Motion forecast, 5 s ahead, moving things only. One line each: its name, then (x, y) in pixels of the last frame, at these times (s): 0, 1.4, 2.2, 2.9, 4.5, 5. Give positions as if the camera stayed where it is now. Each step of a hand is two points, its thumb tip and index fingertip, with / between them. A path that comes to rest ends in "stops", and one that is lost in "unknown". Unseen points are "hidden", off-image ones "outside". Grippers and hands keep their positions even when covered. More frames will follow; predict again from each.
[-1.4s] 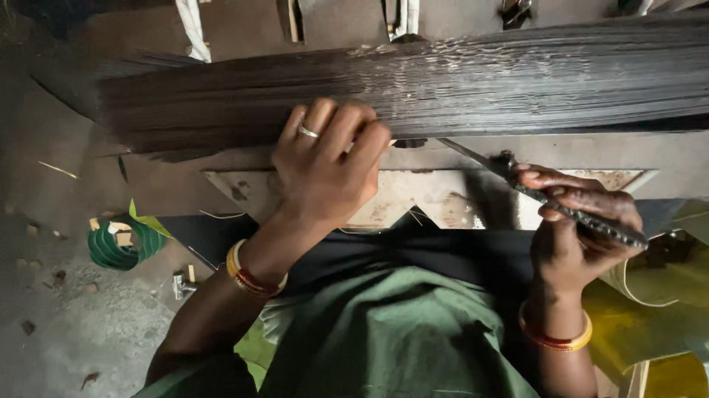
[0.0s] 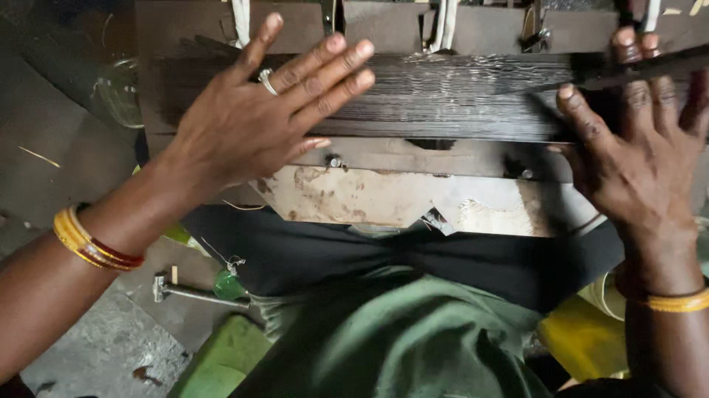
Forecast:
thin notched metal sheet: (432, 193) (434, 177) (426, 185) (484, 151) (524, 136) (478, 141)
left hand: (333, 149)/(370, 76) (414, 208)/(408, 151) (390, 199)/(396, 187) (375, 210)/(363, 194) (452, 146)/(454, 135) (427, 127)/(434, 145)
right hand: (552, 144)/(563, 94) (452, 216)/(472, 158) (485, 211)/(491, 184) (585, 157)/(632, 132) outside unknown

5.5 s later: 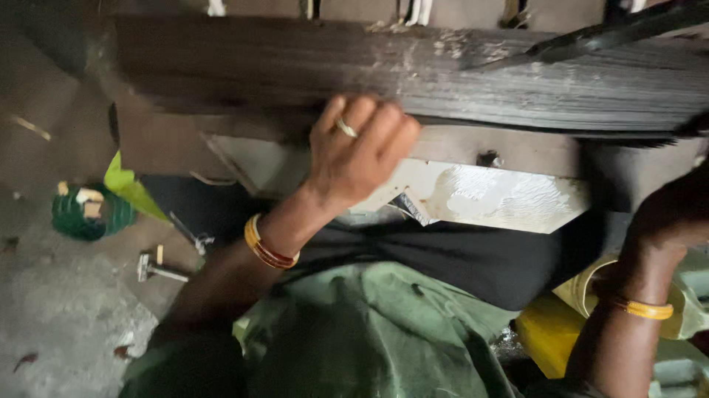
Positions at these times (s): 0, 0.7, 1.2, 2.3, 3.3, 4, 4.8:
thin notched metal sheet: (443, 124) (404, 103) hidden hidden hidden hidden hidden
thin notched metal sheet: (412, 182) (412, 182) (412, 182) (412, 182) (409, 171) (306, 124) (302, 134)
left hand: (402, 117)/(395, 131) (278, 95)/(287, 90) (271, 120)/(281, 116) (269, 110)/(273, 108) (391, 202)/(384, 144) (152, 118)/(135, 104) (122, 115)/(107, 108)
right hand: (661, 143)/(706, 111) (589, 143)/(544, 108) (565, 164)/(515, 137) (570, 135)/(514, 117) (430, 206)/(472, 161) (461, 177)/(470, 164) (465, 176)/(474, 169)

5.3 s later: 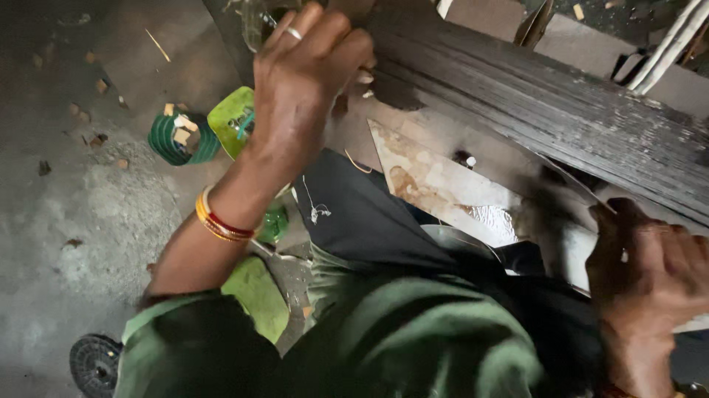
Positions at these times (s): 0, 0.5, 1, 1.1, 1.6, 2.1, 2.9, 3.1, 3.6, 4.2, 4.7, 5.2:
dark-handled knife: outside outside outside outside outside outside outside (702, 293) outside outside stops
thin notched metal sheet: (498, 138) (537, 153) (589, 183) (627, 197) (634, 195) hidden hidden hidden hidden hidden hidden hidden
left hand: (348, 83)/(349, 71) (357, 88)/(349, 68) (547, 186)/(566, 156) (586, 183)/(590, 179) (592, 171)/(590, 171) (578, 164)/(601, 148) (565, 165)/(566, 166) (569, 162)/(564, 166) (573, 153)/(599, 136) (473, 137)/(557, 70) (469, 141)/(548, 91) (486, 243)/(525, 184)
right hand: (610, 230)/(624, 222) (671, 230)/(686, 227) (662, 231)/(691, 241) (663, 229)/(688, 244) (651, 211)/(707, 230) outside (704, 289)/(685, 282) (694, 288)/(684, 285) outside (706, 252)/outside (692, 243)/outside (536, 268)/(599, 234)

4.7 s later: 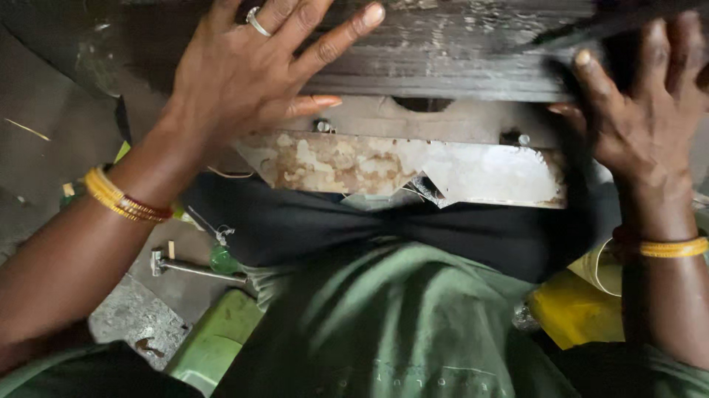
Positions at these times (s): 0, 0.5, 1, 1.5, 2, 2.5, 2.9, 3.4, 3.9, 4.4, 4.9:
rust-stained notched metal sheet: (423, 160) (432, 164) (467, 170) (605, 127) (605, 121) (618, 129) (500, 100) (455, 109) (444, 98) hidden hidden
left hand: (324, 107)/(351, 34) (396, 192)/(399, 124) (360, 164)/(371, 151) (430, 161)/(436, 140) (462, 131)/(462, 120) (472, 140)/(493, 129) (438, 106)/(434, 99) (415, 102)/(408, 115) (401, 90)/(408, 77) (412, 121)/(444, 28) (383, 85)/(428, 57)
right hand: (564, 115)/(584, 54) (449, 195)/(484, 141) (560, 202)/(573, 182) outside outside outside outside (705, 130)/(698, 101) (694, 111)/outside (606, 121)/(546, 108) (599, 111)/(523, 122)

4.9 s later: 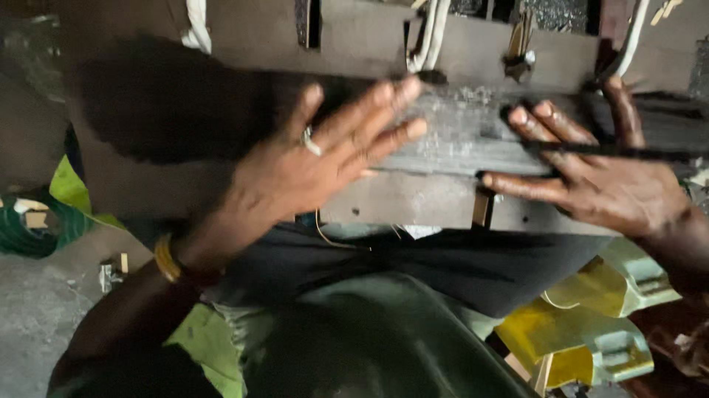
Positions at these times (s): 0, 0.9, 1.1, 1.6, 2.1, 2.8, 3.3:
left hand: (367, 138)/(415, 126) (313, 112)/(323, 97) (312, 121)/(312, 94) (321, 143)/(310, 129) (298, 178)/(299, 171) (263, 168)/(284, 139) (229, 145)/(252, 116)
right hand: (563, 174)/(497, 181) (542, 125)/(510, 103) (549, 126)/(522, 100) (543, 130)/(518, 112) (538, 193)/(480, 172) (524, 167)/(483, 139) (664, 131)/outside

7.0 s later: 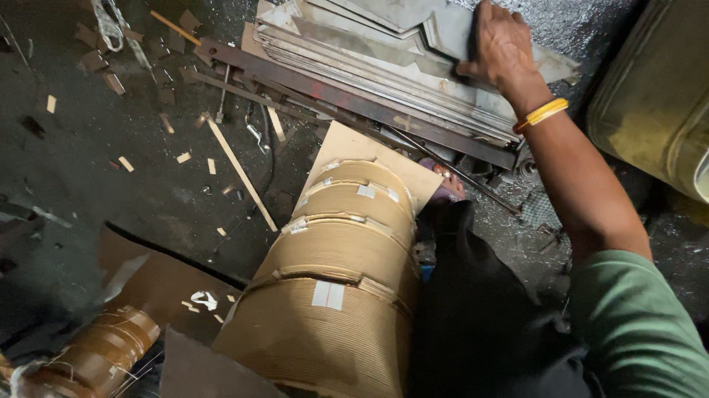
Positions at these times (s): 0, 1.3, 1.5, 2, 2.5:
bunch of notched metal sheets: hidden (691, 89) outside outside outside

